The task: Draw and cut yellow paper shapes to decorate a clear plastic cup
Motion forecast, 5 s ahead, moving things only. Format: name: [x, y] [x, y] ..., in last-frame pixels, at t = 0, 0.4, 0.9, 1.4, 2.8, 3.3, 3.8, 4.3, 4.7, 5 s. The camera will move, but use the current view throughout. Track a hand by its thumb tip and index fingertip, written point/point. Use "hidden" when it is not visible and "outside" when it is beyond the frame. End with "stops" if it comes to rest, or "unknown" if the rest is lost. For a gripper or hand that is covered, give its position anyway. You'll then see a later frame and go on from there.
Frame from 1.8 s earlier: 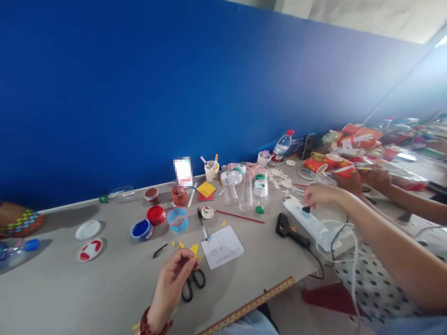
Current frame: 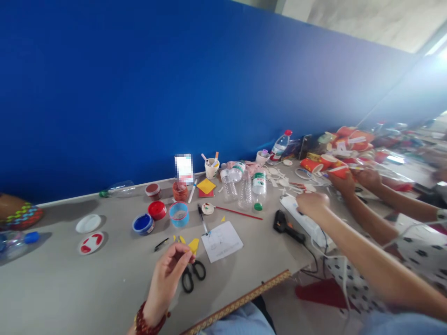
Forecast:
small yellow paper cutout: hidden [193, 244] [192, 244] [192, 242] [194, 237] [199, 229] [205, 225] [205, 226] [215, 206] [209, 208]
clear plastic cup with blue and red paint: [179, 215] [179, 215] [179, 215] [179, 215] [179, 215] [179, 215] [179, 215] [182, 216] [197, 227] [203, 232]
left hand: [190, 251]/[190, 255] [192, 246]/[191, 251] [187, 243]/[188, 248] [188, 244]/[189, 250] [194, 238]/[193, 244] [179, 234]/[170, 226] [181, 233]/[167, 212] [183, 228]/[167, 208] [190, 248]/[178, 218] [194, 257]/[183, 223]

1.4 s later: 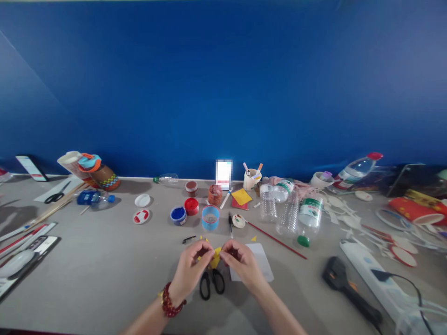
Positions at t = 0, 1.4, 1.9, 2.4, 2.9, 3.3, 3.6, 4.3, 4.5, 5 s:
small yellow paper cutout: [217, 250] [220, 247] [227, 240] [233, 239] [234, 239] [249, 223] [242, 223] [239, 223] stops
clear plastic cup with blue and red paint: [210, 218] [210, 218] [210, 218] [210, 218] [212, 220] [226, 238] [232, 246] stops
left hand: [213, 251]/[213, 258] [220, 248]/[218, 253] [206, 237]/[199, 226] [207, 236]/[199, 211] [210, 232]/[200, 208] [214, 256]/[208, 222] [217, 267]/[213, 229] stops
right hand: [221, 253]/[224, 258] [224, 246]/[227, 249] [229, 240]/[233, 245] [235, 239]/[239, 245] [237, 239]/[240, 244] [252, 225]/[254, 229] [246, 223]/[248, 227] [243, 221]/[248, 228] stops

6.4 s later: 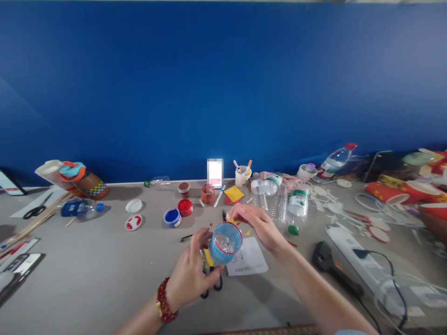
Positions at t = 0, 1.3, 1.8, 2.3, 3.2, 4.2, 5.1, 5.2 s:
right hand: [238, 209]/[235, 223] [243, 211]/[233, 221] [239, 216]/[235, 220] [231, 217]/[233, 223] [228, 218]/[232, 222] [230, 217]/[235, 224] stops

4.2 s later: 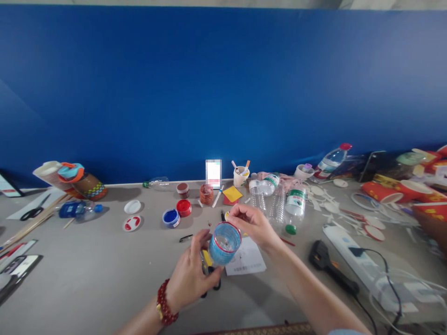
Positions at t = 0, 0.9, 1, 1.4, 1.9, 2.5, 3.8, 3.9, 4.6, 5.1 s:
small yellow paper cutout: [227, 216] [228, 217] [228, 217] [229, 219] [223, 216] [216, 215] [221, 217] [221, 217] [218, 215] [207, 209]
clear plastic cup with blue and red paint: [225, 243] [225, 243] [225, 243] [224, 243] [219, 242] [213, 240] [219, 240] [219, 240] [215, 236] [208, 232]
left hand: [215, 265]/[207, 232] [215, 264]/[207, 231] [215, 264]/[207, 231] [215, 265]/[206, 231] [214, 266]/[206, 235] [210, 263]/[201, 232] [211, 262]/[203, 233] [211, 262]/[203, 233] [210, 258]/[200, 230] [209, 249]/[196, 225]
right hand: [228, 216]/[232, 223] [229, 214]/[234, 226] [230, 214]/[235, 226] [232, 211]/[232, 222] [243, 208]/[236, 213] [243, 217]/[242, 224] [225, 216]/[226, 222] [225, 216]/[226, 222] [238, 210]/[236, 215] [217, 248]/[222, 221]

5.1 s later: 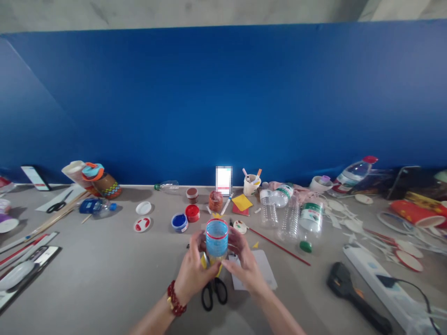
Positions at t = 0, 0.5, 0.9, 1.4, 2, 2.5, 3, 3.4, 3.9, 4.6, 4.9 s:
clear plastic cup with blue and red paint: [217, 240] [216, 241] [214, 231] [216, 235] stops
black-handled scissors: [213, 284] [213, 284] [213, 284] [213, 284] [213, 284] [213, 284] [211, 288] [215, 287] [226, 296] [261, 322] [253, 332]
notched yellow paper sheet: [213, 267] [213, 267] [213, 267] [213, 267] [213, 267] [213, 267] [215, 265] [211, 270] [209, 270] [211, 271] [210, 278]
left hand: [217, 259]/[204, 232] [218, 258]/[201, 229] [214, 246]/[201, 220] [217, 250]/[206, 222] [217, 250]/[205, 223] [199, 260]/[208, 256] [201, 268]/[211, 267] [204, 274]/[205, 277] [205, 289]/[212, 281] [208, 275]/[209, 269] [208, 279]/[209, 274]
right hand: [225, 258]/[231, 230] [227, 259]/[235, 230] [265, 242]/[270, 227] [268, 247]/[268, 238] [260, 252]/[256, 249] [238, 279]/[237, 283] [218, 295]/[216, 282] [224, 293]/[216, 282] [235, 305]/[230, 297] [259, 334]/[255, 330] outside/[254, 334]

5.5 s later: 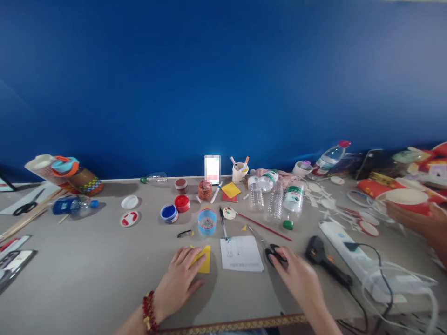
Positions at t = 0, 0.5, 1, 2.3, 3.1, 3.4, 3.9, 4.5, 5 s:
black ballpoint pen: [223, 223] [223, 223] [234, 229] [216, 256] [217, 258] [218, 257] [222, 265] stops
left hand: [200, 278]/[208, 258] [201, 288]/[210, 266] [200, 294]/[209, 270] [193, 290]/[204, 271] stops
right hand: [275, 255]/[276, 255] [239, 234]/[239, 231] [238, 235]/[230, 234] [209, 257]/[206, 259] [210, 255]/[207, 261] [210, 255]/[207, 261] [213, 262]/[210, 268] [212, 261]/[208, 262] [213, 259]/[210, 261]

